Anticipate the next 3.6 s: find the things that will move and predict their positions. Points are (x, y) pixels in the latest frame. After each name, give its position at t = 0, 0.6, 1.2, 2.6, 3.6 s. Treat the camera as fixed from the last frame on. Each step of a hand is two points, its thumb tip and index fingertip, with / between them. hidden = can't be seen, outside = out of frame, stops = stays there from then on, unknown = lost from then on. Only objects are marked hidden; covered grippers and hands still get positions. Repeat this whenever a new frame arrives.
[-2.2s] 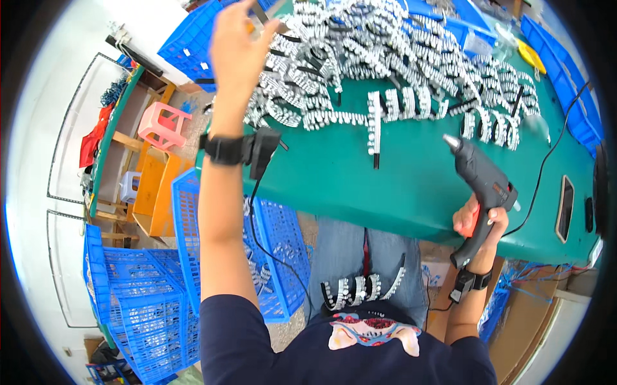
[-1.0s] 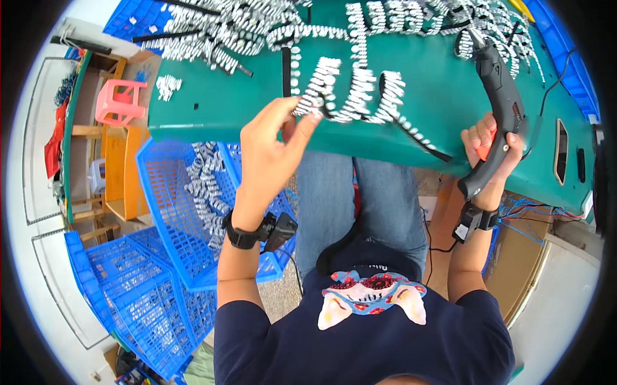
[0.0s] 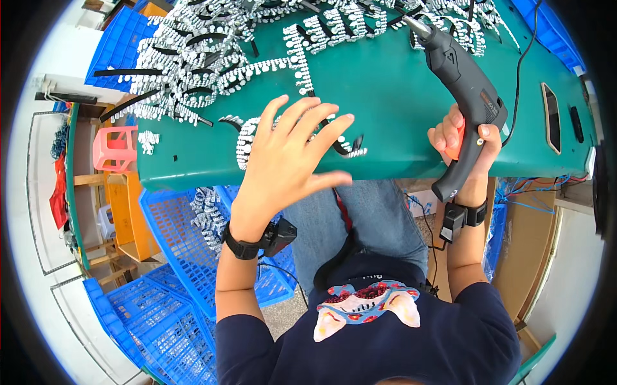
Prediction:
black hot glue gun: (469, 91) (466, 92) (465, 94) (461, 136) (458, 138)
black spiral strap with white beads: (289, 138) (304, 126) (306, 133) (306, 134) (310, 137)
left hand: (352, 171)/(344, 123) (357, 121)/(342, 71) (355, 107)/(369, 86) (353, 109)/(342, 90) (357, 114)/(337, 94)
right hand: (489, 127)/(457, 122) (485, 133)/(452, 125) (483, 135)/(450, 126) (472, 180)/(448, 145) (468, 188)/(453, 144)

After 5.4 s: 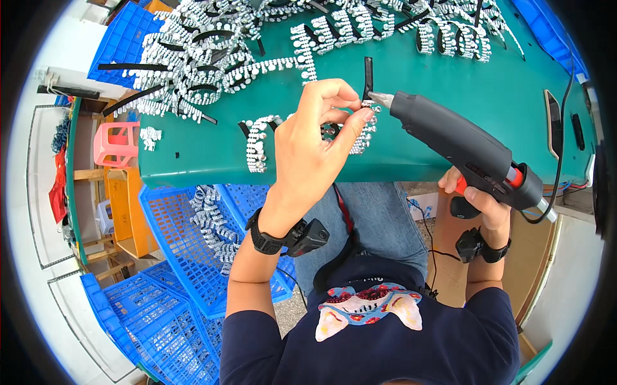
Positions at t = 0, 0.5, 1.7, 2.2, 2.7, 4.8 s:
black hot glue gun: (463, 147) (461, 150) (475, 103) (478, 99) stops
black spiral strap with white beads: (316, 136) (316, 135) (313, 136) (314, 136) (310, 188) (196, 257)
left hand: (367, 113)/(347, 93) (366, 112)/(345, 91) (361, 110)/(352, 111) (263, 154)/(226, 136) (271, 217)/(275, 197) (172, 266)/(174, 253)
right hand: (469, 191)/(458, 156) (464, 196)/(460, 167) (479, 145)/(454, 125) (484, 144)/(462, 126) (486, 141)/(465, 122) (485, 141)/(464, 121)

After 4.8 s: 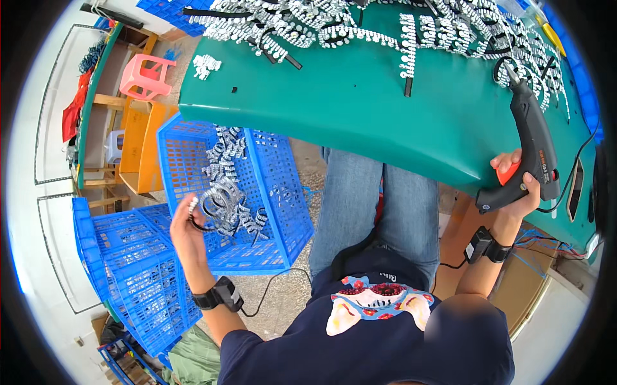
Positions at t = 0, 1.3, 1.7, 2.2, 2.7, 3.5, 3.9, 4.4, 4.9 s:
black hot glue gun: (533, 138) (475, 165) (471, 166) (470, 167) (469, 170) (517, 132) stops
black spiral strap with white beads: (218, 203) (327, 96) (327, 97) (327, 97) (328, 97) (324, 97) (328, 95) stops
left hand: (186, 206)/(191, 194) (389, 126)/(392, 119) (392, 128)/(393, 121) (392, 127)/(394, 120) (391, 127)/(395, 120) (385, 124)/(384, 103) (386, 117)/(386, 107) (387, 114)/(385, 108) (386, 115)/(385, 112)
right hand: (529, 176)/(516, 153) (474, 208)/(466, 175) (469, 208)/(466, 181) (467, 209)/(464, 187) (465, 212)/(464, 195) (512, 176)/(499, 154) stops

